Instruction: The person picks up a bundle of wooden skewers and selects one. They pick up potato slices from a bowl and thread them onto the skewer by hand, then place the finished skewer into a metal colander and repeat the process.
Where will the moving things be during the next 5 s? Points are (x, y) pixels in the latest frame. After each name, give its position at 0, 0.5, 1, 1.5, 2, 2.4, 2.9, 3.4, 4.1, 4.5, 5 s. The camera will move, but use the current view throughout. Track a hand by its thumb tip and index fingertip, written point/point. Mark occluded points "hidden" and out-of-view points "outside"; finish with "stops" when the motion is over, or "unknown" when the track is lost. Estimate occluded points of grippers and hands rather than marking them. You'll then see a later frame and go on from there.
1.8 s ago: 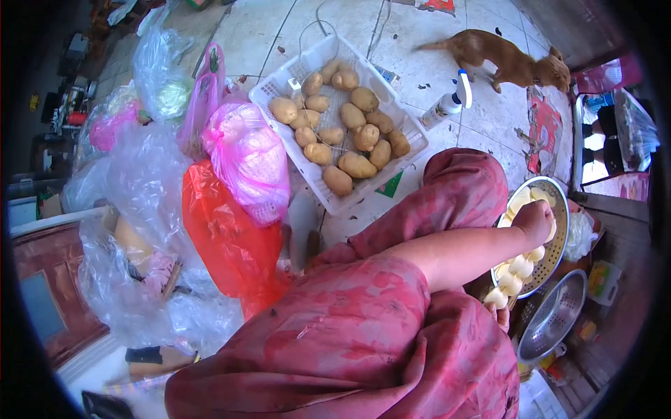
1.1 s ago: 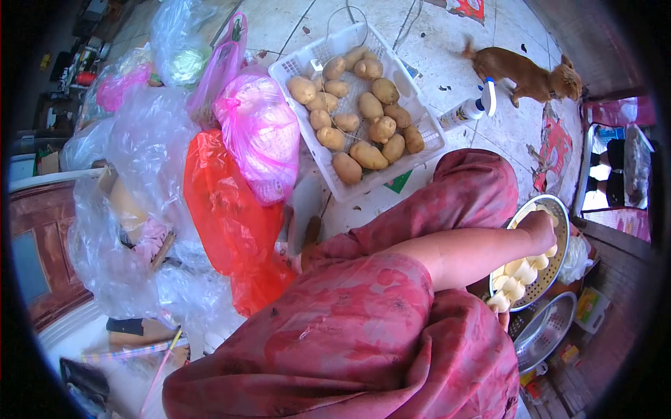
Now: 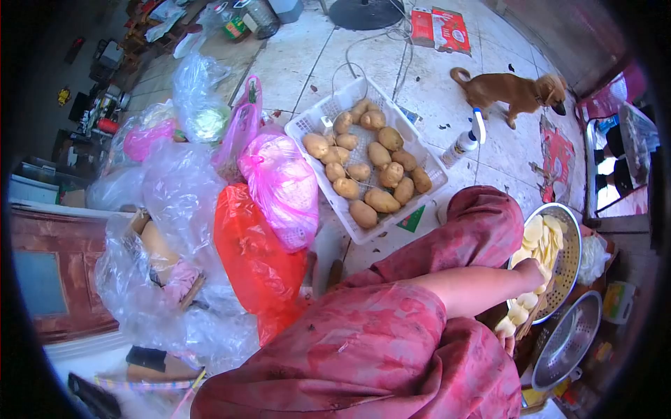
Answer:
wooden skewer with potato slices: (523, 306) (525, 302) (534, 303) (530, 315) (523, 314) (522, 311) (517, 315) (525, 318) (529, 317) (575, 341) (566, 330)
potato slice: hidden hidden (553, 280) (551, 294) (543, 294) (540, 290) (534, 293) (547, 303) (549, 303) (589, 329) (576, 319)
left hand: (539, 280)/(537, 266) (541, 278)/(540, 267) (543, 300)/(551, 285) (546, 310)/(549, 300) (542, 304)/(539, 301) (548, 289)/(543, 286) (546, 293)/(543, 292) (544, 302)/(541, 299) (527, 329)/(528, 322) (563, 304)/(562, 296) (585, 268)/(584, 260)
right hand: (504, 329)/(506, 324) (503, 321)/(504, 315) (506, 330)/(506, 325) (503, 341)/(503, 336) (498, 339)/(498, 335) (498, 340)/(499, 336) (493, 344)/(494, 341) (500, 345)/(500, 341) (505, 341)/(505, 337) (557, 357)/(556, 355) (554, 344)/(554, 344)

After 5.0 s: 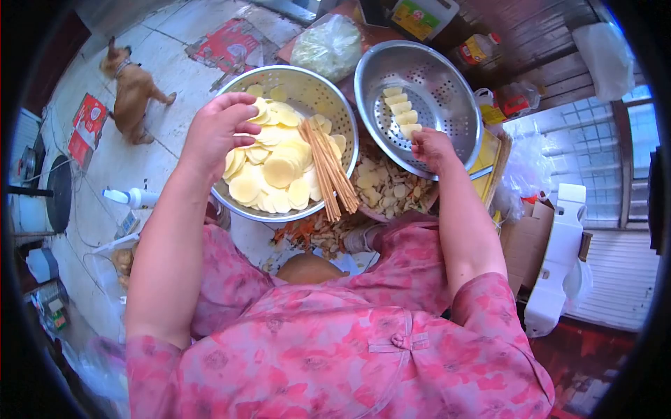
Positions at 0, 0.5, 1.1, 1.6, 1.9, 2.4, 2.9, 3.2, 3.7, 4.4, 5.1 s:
wooden skewer: hidden hidden (324, 147) (291, 202) (289, 206) (294, 207) (287, 209) (282, 217) (297, 192) (323, 191) (283, 211)
potato slice: hidden hidden hidden (269, 154) (260, 153) (265, 155) (263, 171) (251, 166) (300, 199) (332, 224) (314, 251)
left hand: (254, 108)/(253, 101) (274, 165)/(269, 146) (270, 163)/(268, 156) (263, 157)/(264, 144) (250, 154)/(251, 144) (258, 159)/(259, 151) (253, 159)/(252, 150) (247, 155)/(251, 144) (290, 188)/(296, 183) (282, 170)/(271, 158) (244, 148)/(240, 139)
right hand: (411, 134)/(411, 134) (356, 162)/(358, 155) (335, 183)/(341, 182) (317, 244)/(320, 245) (316, 247)/(318, 251) (317, 244)/(319, 251) (311, 248)/(313, 251) (305, 261)/(308, 261) (312, 241)/(312, 231) (336, 233)/(333, 230) (318, 261)/(317, 257)

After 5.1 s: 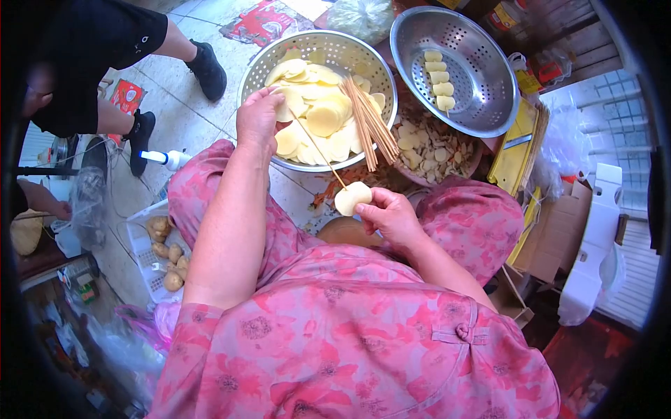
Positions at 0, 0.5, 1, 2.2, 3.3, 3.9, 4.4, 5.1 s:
wooden skewer: (322, 155) (329, 156) (330, 156) (353, 144) (324, 152) (328, 150) (340, 137) (351, 135)
potato slice: (352, 198) (356, 199) (353, 198) (369, 180) (355, 197) (354, 194) (357, 186) (369, 181)
potato slice: (289, 104) (302, 102) (305, 114) (359, 154) (338, 174) (340, 169) (348, 160) (360, 157)
potato slice: hidden hidden hidden hidden (288, 95) (303, 105) (341, 134) (350, 132)
left hand: (283, 95)/(280, 89) (296, 96)/(297, 91) (299, 98)/(303, 96) (311, 113)/(310, 111) (281, 86)/(278, 80) (294, 92)/(297, 89) (331, 119)/(332, 120) (318, 120)/(308, 114)
right hand: (357, 208)/(355, 205) (359, 206)/(357, 205) (356, 206)/(354, 202) (371, 187)/(367, 182) (360, 204)/(357, 201) (357, 201)/(356, 199) (361, 194)/(359, 192) (372, 189)/(370, 187)

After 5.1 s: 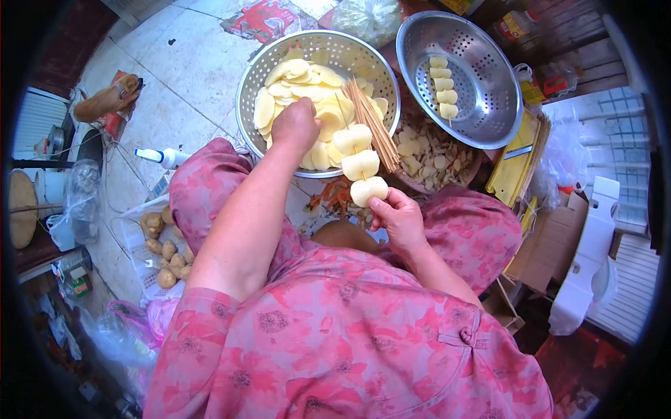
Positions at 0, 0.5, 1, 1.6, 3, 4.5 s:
wooden skewer: (353, 142) (349, 151) (333, 157) (334, 159) (380, 139) (336, 161)
potato slice: (369, 191) (368, 197) (359, 204) (359, 205) (389, 186) (364, 207)
potato slice: (361, 166) (357, 173) (345, 179) (347, 180) (384, 158) (349, 183)
potato slice: (352, 139) (348, 148) (332, 157) (333, 158) (379, 133) (335, 160)
potato slice: hidden hidden (302, 105) (317, 114) (373, 111) (323, 141)
left hand: (319, 125)/(309, 117) (308, 114)/(307, 110) (292, 95)/(295, 94) (308, 97)/(309, 96) (338, 154)/(330, 140) (297, 103)/(293, 103)
right hand: (372, 199)/(369, 197) (372, 206)/(368, 204) (364, 212)/(361, 210) (363, 212)/(360, 209) (392, 194)/(388, 189) (370, 214)/(366, 211)

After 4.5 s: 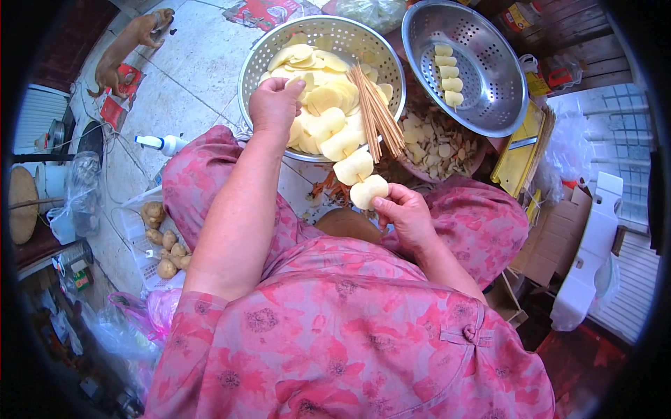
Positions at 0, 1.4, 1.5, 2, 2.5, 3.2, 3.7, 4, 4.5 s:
wooden skewer: (341, 145) (337, 143) (338, 142) (339, 141) (341, 141) (347, 133) (351, 113) (360, 98) (369, 102)
potato slice: (369, 192) (365, 191) (365, 191) (364, 191) (366, 191) (368, 185) (371, 171) (377, 155) (379, 150)
potato slice: (353, 167) (349, 166) (350, 166) (351, 165) (353, 165) (357, 158) (361, 141) (367, 126) (375, 124)
potato slice: (340, 144) (336, 142) (337, 141) (338, 140) (341, 140) (347, 132) (349, 113) (360, 99) (371, 102)
potato slice: (327, 124) (323, 121) (325, 120) (327, 117) (329, 119) (340, 112) (344, 89) (354, 72) (366, 75)
potato slice: (301, 89) (307, 99) (315, 99) (318, 96) (324, 100) (333, 94) (334, 66) (348, 55) (363, 54)
left hand: (301, 86)/(297, 86) (301, 91)/(305, 88) (307, 93)/(311, 92) (310, 88)/(314, 84) (315, 93)/(322, 91) (336, 99)/(334, 88) (344, 77)/(337, 62) (361, 83)/(359, 75) (375, 90)/(373, 84)
right hand: (375, 199)/(371, 196) (370, 199)/(366, 196) (370, 198)/(367, 196) (369, 200)/(367, 197) (370, 200)/(367, 197) (372, 194)/(369, 190) (376, 182)/(371, 177) (380, 165)/(377, 162) (382, 158)/(379, 154)

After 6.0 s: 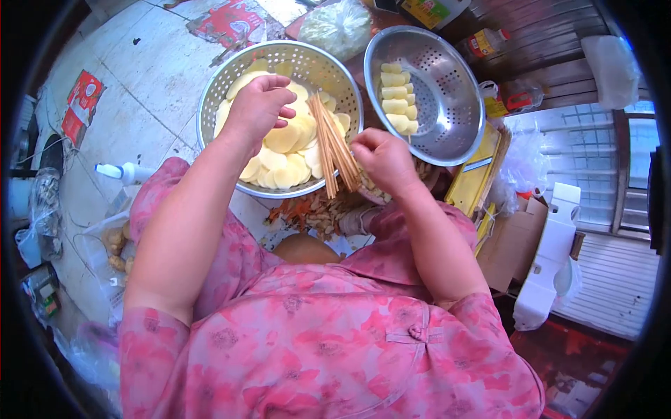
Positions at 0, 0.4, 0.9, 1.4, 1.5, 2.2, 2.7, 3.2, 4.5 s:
wooden skewer: hidden hidden (330, 133) (319, 160) (321, 164) (296, 173) (297, 174) (303, 176) (314, 149)
potato slice: hidden hidden hidden hidden hidden (267, 122) (267, 120) (279, 133) (325, 194)
left hand: (293, 94)/(287, 85) (266, 129)/(260, 115) (274, 138)/(266, 132) (284, 142)/(275, 125) (280, 141)/(273, 126) (264, 116)/(263, 107) (264, 112)/(261, 104) (275, 120)/(279, 118) (287, 127)/(279, 119)
right hand: (361, 144)/(359, 142) (333, 164)/(343, 165) (346, 164)/(350, 166) (333, 213)/(338, 214) (333, 215)/(337, 217) (320, 217)/(320, 220) (322, 218)/(323, 223) (327, 212)/(326, 215) (328, 203)/(327, 196)

